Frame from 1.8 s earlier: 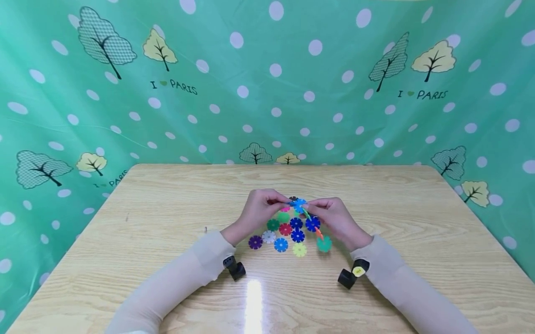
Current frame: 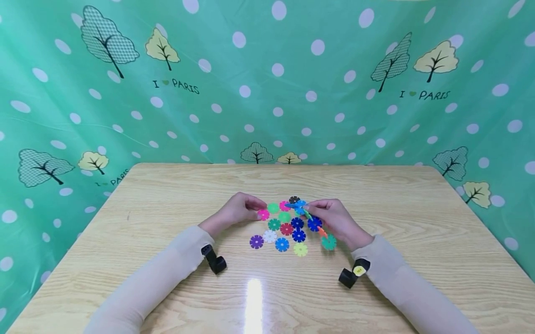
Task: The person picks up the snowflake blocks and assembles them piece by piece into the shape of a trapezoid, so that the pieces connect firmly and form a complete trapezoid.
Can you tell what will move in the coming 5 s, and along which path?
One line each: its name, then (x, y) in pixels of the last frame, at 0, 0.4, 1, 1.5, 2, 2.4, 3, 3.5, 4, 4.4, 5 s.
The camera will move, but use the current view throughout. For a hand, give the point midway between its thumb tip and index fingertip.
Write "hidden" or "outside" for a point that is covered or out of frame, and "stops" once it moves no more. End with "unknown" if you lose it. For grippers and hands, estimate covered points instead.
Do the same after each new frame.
multicolored chain of snowflake blocks: (309, 216) (310, 216) (311, 214) (311, 214) (311, 213) (311, 213) (311, 213) (312, 214) (310, 215) (312, 224) (312, 232)
pink snowflake block: (263, 214) (263, 215) (258, 213) (274, 202) (281, 203) (282, 201) (284, 200) (286, 202) (286, 200) (290, 205) (291, 210)
left hand: (260, 213) (261, 216) (257, 211) (272, 199) (279, 199) (277, 196) (280, 197) (282, 200) (283, 198) (287, 204) (287, 206)

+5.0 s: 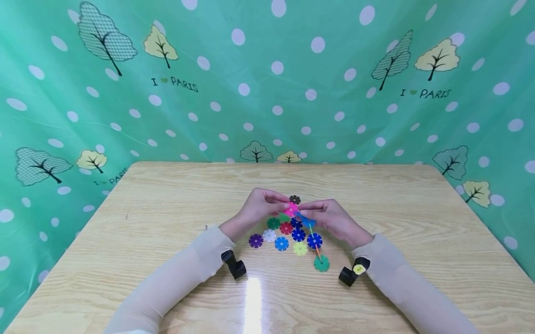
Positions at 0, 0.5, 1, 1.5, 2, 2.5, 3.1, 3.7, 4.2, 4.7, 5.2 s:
purple snowflake block: (256, 240) (256, 240) (256, 240) (256, 241) (254, 241) (254, 233) (266, 210) (281, 202) (284, 202) (287, 204) (292, 206)
left hand: (287, 205) (286, 206) (260, 226) (253, 241) (252, 243) (253, 236) (262, 211) (279, 203) (281, 203) (285, 205) (289, 207)

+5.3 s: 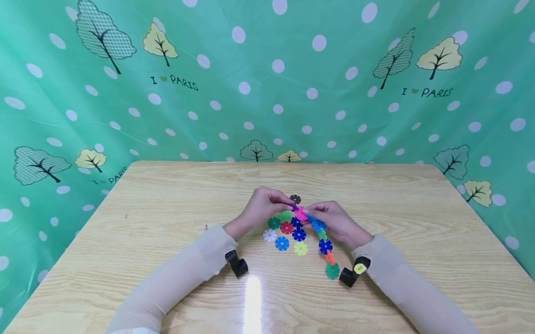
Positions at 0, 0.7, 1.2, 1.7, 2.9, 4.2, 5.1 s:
multicolored chain of snowflake blocks: (323, 236) (327, 233) stops
light green snowflake block: (274, 207) (274, 207) (274, 207) (273, 206) (283, 202) (291, 204) (293, 199)
left hand: (291, 208) (292, 209) (273, 203) (272, 208) (279, 202) (289, 204) (288, 200)

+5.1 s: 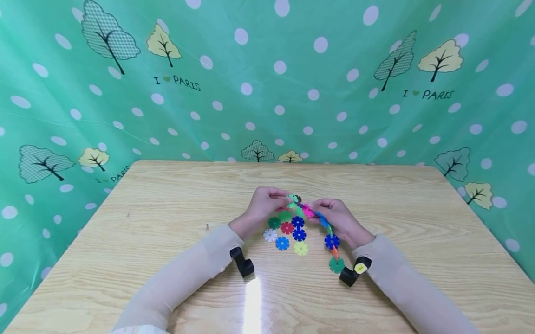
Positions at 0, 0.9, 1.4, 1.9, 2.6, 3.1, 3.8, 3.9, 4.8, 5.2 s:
multicolored chain of snowflake blocks: (329, 231) (327, 255) (328, 253) (329, 253) (328, 253) (328, 254) (298, 265) (290, 262) (269, 263) (267, 261)
pink snowflake block: (308, 212) (312, 227) (314, 224) (314, 224) (315, 223) (315, 225) (305, 234) (303, 234) (290, 243) (289, 243)
purple snowflake block: (301, 206) (306, 219) (309, 217) (309, 216) (309, 216) (311, 216) (308, 225) (307, 226) (300, 239) (300, 238)
light green snowflake block: (293, 199) (300, 211) (301, 208) (302, 206) (303, 206) (304, 207) (308, 214) (308, 215) (305, 228) (306, 229)
white snowflake block: (270, 235) (270, 235) (270, 235) (270, 235) (268, 237) (264, 238) (275, 223) (278, 225) (291, 231) (291, 232)
left hand: (289, 200) (295, 207) (269, 226) (267, 234) (267, 238) (265, 240) (272, 222) (275, 223) (289, 229) (289, 230)
right hand: (307, 208) (301, 214) (304, 210) (305, 209) (305, 208) (306, 208) (308, 214) (308, 216) (307, 232) (307, 235)

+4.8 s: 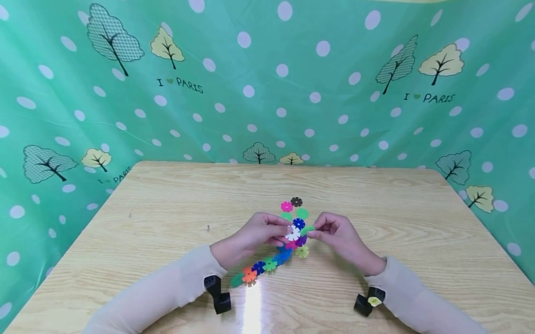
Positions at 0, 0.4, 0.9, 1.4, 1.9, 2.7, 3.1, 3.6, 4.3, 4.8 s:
multicolored chain of snowflake blocks: (270, 264) (268, 262) (264, 258) (263, 260) (264, 262) (272, 267) (276, 270) stops
pink snowflake block: (291, 245) (290, 245) (290, 246) (290, 247) (290, 247) (296, 250) (300, 254) stops
purple snowflake block: (301, 240) (301, 240) (300, 242) (300, 244) (299, 246) (307, 248) (310, 250) stops
light green snowflake block: (307, 230) (307, 231) (307, 232) (307, 233) (306, 235) (314, 235) (318, 237) stops
white snowflake block: (293, 233) (292, 233) (293, 235) (294, 237) (296, 239) (303, 239) (306, 241) stops
left hand: (290, 231) (290, 232) (290, 233) (291, 234) (293, 235) (279, 233) (281, 244) (283, 248) (281, 249) (276, 249)
right hand: (309, 234) (308, 236) (309, 238) (308, 240) (308, 242) (315, 241) (318, 243) stops

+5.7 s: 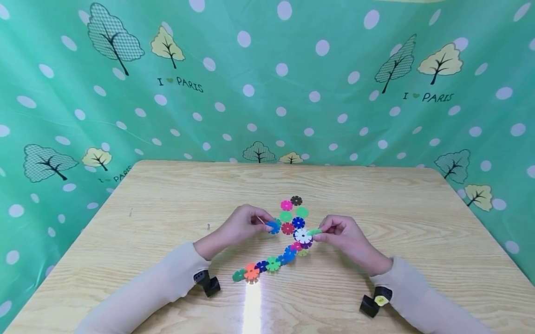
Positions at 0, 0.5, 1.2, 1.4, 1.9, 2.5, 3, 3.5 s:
light blue snowflake block: (273, 226) (282, 232) (286, 233) (287, 231) (289, 232) (291, 231) stops
left hand: (270, 229) (278, 236) (284, 238) stops
right hand: (315, 238) (311, 237) (311, 238) (310, 236) (302, 233) (299, 235) (299, 238) (295, 240)

